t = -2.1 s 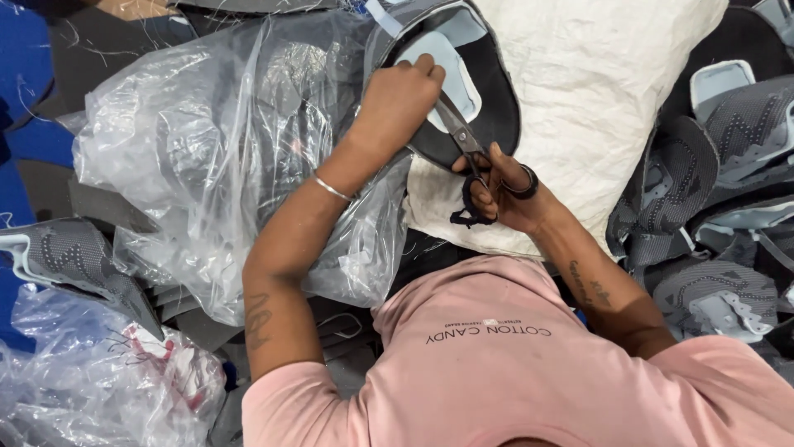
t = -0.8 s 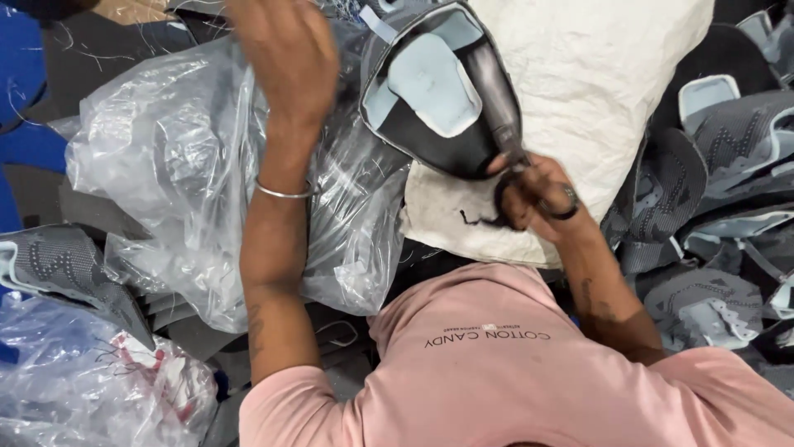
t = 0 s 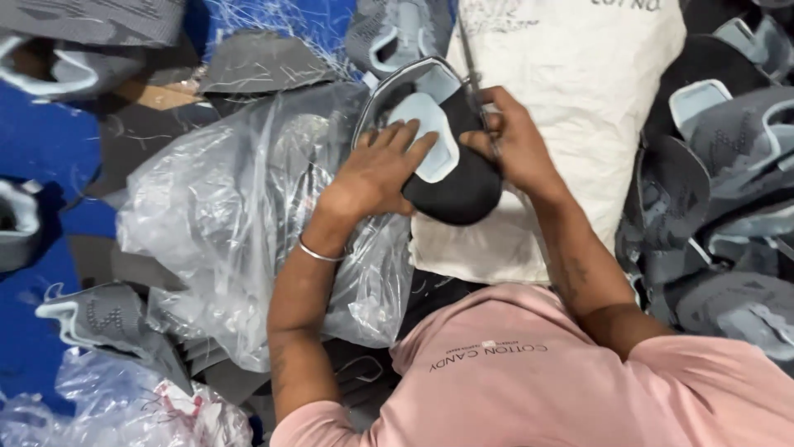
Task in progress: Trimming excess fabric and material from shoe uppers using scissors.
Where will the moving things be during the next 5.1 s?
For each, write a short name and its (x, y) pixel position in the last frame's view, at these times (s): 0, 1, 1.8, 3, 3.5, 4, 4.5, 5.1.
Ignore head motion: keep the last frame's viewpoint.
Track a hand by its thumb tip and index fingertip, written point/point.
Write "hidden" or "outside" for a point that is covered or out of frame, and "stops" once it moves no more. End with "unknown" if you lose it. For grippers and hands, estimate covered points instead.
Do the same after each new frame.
large metal scissors with black handles: (478, 99) (447, 12) (433, 21) (452, 18) (434, 19) outside outside outside
gray knit shoe upper with pale blue lining: (431, 139) (349, 60) (375, 42) (396, 78) hidden hidden hidden hidden
gray knit shoe upper with pale blue lining: (399, 32) (399, 32) (399, 32) (399, 32) (399, 32) (394, 38) (76, 14) (358, 33)
left hand: (406, 209)/(432, 130) (295, 51)/(301, 33) (343, 76)/(301, 33) (393, 137)/(367, 116) (424, 22)/(411, 41) (417, 90)/(426, 57) (141, 93)/(118, 46) (298, 55)/(275, 58)
right hand: (469, 136)/(474, 102) (418, 26)/(416, 14) (410, 53)/(410, 26) (434, 61)/(405, 17) (433, 13)/(423, 13) outside outside (420, 29)/outside

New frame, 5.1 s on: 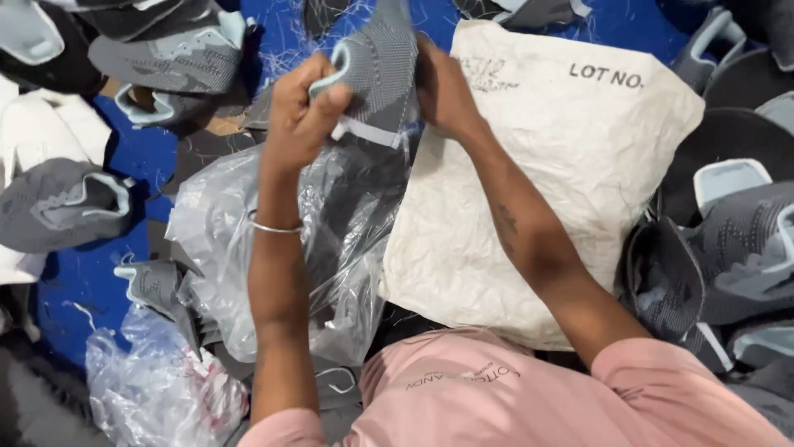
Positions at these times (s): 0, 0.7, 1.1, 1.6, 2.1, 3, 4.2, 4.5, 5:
large metal scissors with black handles: (476, 37) (486, 38) (480, 24) (455, 45) (462, 91) (454, 85) (425, 123) (414, 115) (462, 89)
gray knit shoe upper with pale blue lining: (375, 75) (378, 82) (385, 85) (385, 78) (358, 83) (382, 74) (344, 88) (352, 81) (385, 82)
left hand: (300, 82)/(288, 84) (270, 85)/(308, 94) (277, 102)/(297, 61) (366, 90)/(367, 68) (325, 85)/(334, 73) (340, 76)/(354, 81) (324, 90)/(338, 82) (335, 89)/(350, 87) (351, 92)/(358, 78)
right hand: (421, 73)/(415, 26) (484, 25)/(438, 0) (454, 55)/(453, 28) (433, 77)/(435, 38) (475, 112)/(469, 85) (445, 120)/(459, 101) (425, 158)/(434, 129) (411, 151)/(426, 132) (458, 123)/(469, 96)

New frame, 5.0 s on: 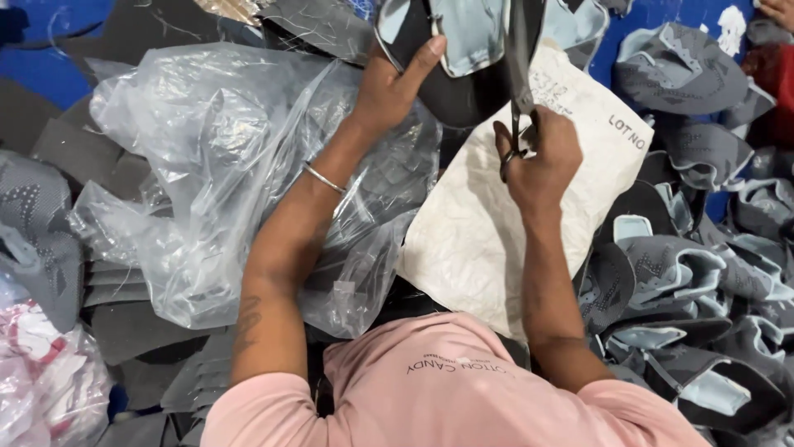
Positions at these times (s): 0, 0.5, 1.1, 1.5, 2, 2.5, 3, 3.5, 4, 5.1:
large metal scissors with black handles: (521, 99) (498, 105) (580, 137) (491, 98) (571, 112) (523, 90) (506, 136) (492, 136) (485, 138) (498, 149)
gray knit shoe upper with pale blue lining: (462, 52) (469, 64) (441, 72) (422, 132) (515, 79) (482, 75) (469, 75) (478, 75) (484, 77) (468, 76)
left hand: (436, 43)/(437, 30) (447, 70)/(444, 66) (424, 59)/(410, 56) (436, 117)/(412, 117) (398, 20)/(381, 31) (453, 83)/(458, 44) (441, 57)/(447, 41) (439, 51)/(442, 44) (433, 56)/(434, 39) (444, 64)/(441, 42)
right hand: (495, 126)/(527, 109) (494, 132)/(509, 113) (522, 163)/(537, 154) (464, 114)/(489, 91) (533, 109)/(541, 97) (482, 113)/(495, 92) (507, 163)/(531, 134) (483, 164)/(510, 132) (484, 163)/(501, 134) (493, 173)/(509, 159)

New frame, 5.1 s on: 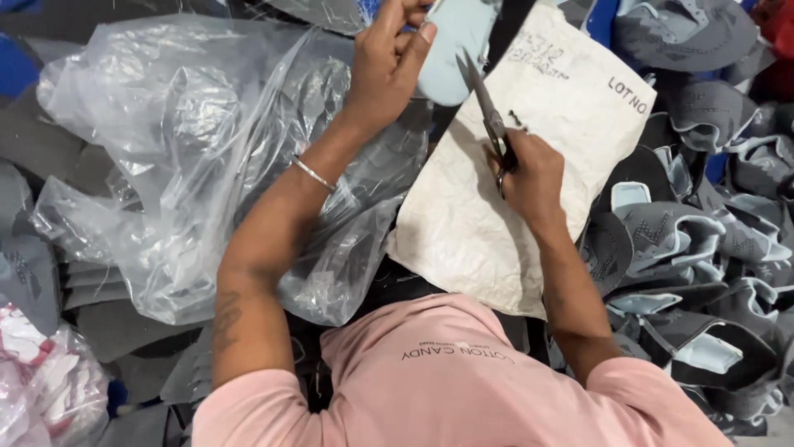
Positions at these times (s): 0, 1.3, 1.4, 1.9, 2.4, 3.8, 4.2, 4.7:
large metal scissors with black handles: (495, 124) (556, 73) (547, 75) (561, 104) (553, 132) (527, 109) (473, 123) (607, 83)
gray knit shoe upper with pale blue lining: (462, 43) (479, 98) (463, 108) (494, 94) (534, 48) (447, 38) (409, 18) (504, 72)
left hand: (434, 30)/(430, 4) (469, 96)/(465, 41) (425, 39)/(420, 34) (481, 132)/(485, 116) (468, 139)/(427, 141) (414, 48)/(415, 27) (372, 2)/outside (436, 81)/(453, 34)
right hand: (489, 150)/(506, 134) (504, 110)/(503, 77) (497, 119)/(493, 85) (524, 110)/(519, 102) (555, 86)/(552, 76) (492, 129)/(522, 120) (453, 158)/(464, 150) (549, 116)/(548, 118)

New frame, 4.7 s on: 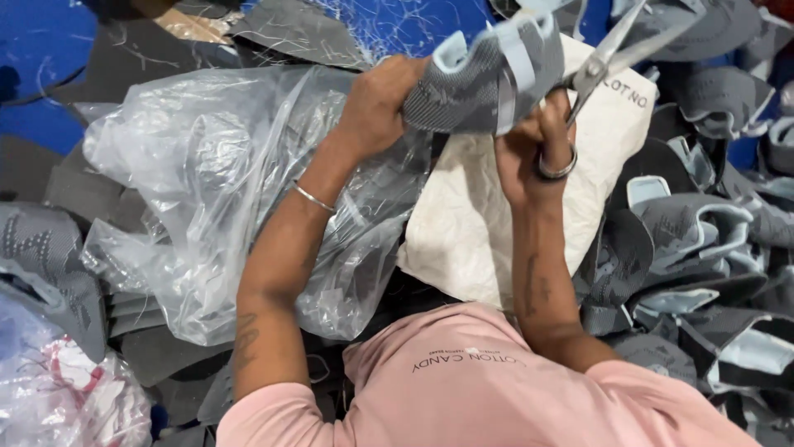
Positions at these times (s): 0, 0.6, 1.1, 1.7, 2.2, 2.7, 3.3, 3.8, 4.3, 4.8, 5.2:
large metal scissors with black handles: (591, 72) (521, 72) (538, 78) (516, 81) (433, 157) (442, 140) (521, 88) (535, 68) (527, 71) (528, 71) (519, 77)
gray knit shoe upper with pale blue lining: (486, 77) (455, 85) (459, 85) (446, 78) (417, 73) (417, 80) (450, 85) (453, 51) (469, 50) (503, 45) (514, 53)
left hand: (424, 95)/(431, 49) (419, 68)/(413, 49) (407, 68)/(381, 21) (399, 50)/(398, 59) (359, 33)/(368, 39) (358, 33)/(368, 42) (393, 58)/(366, 22) (406, 65)/(380, 13) (411, 79)/(406, 68) (496, 92)/(473, 53) (499, 114)/(478, 85)
right hand: (537, 113)/(536, 115) (459, 120)/(478, 103) (473, 108)/(488, 86) (459, 107)/(477, 105) (462, 192)/(420, 190) (456, 175)/(431, 175) (496, 109)/(490, 84) (513, 67)/(514, 59) (492, 84)/(496, 21) (495, 82)/(494, 28) (487, 101)/(513, 67)

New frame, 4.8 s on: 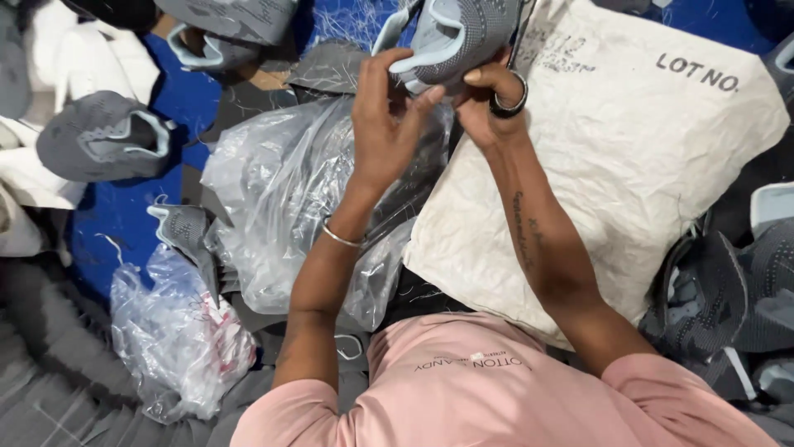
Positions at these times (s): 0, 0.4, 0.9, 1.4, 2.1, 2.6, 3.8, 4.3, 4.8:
large metal scissors with black handles: (515, 56) (468, 68) (420, 111) (447, 101) (485, 90) (476, 46) (492, 34) (506, 47) (432, 76)
gray knit shoe upper with pale blue lining: (453, 40) (383, 54) (361, 52) (370, 111) (449, 40) (277, 31) (352, 57) (413, 72) (309, 74)
left hand: (428, 89)/(405, 58) (389, 112)/(355, 90) (384, 122)/(345, 100) (387, 106)/(357, 101) (477, 110)/(489, 71) (327, 39)/(237, 10) (375, 156)/(363, 121) (384, 130)/(379, 102) (244, 65)/(240, 54)
right hand: (472, 77)/(464, 23) (434, 99)/(455, 60) (418, 126)/(426, 93) (428, 107)/(446, 97) (471, 61)/(453, 49) (435, 92)/(449, 54) (455, 91)/(454, 34) (439, 95)/(481, 30) (438, 95)/(445, 52)

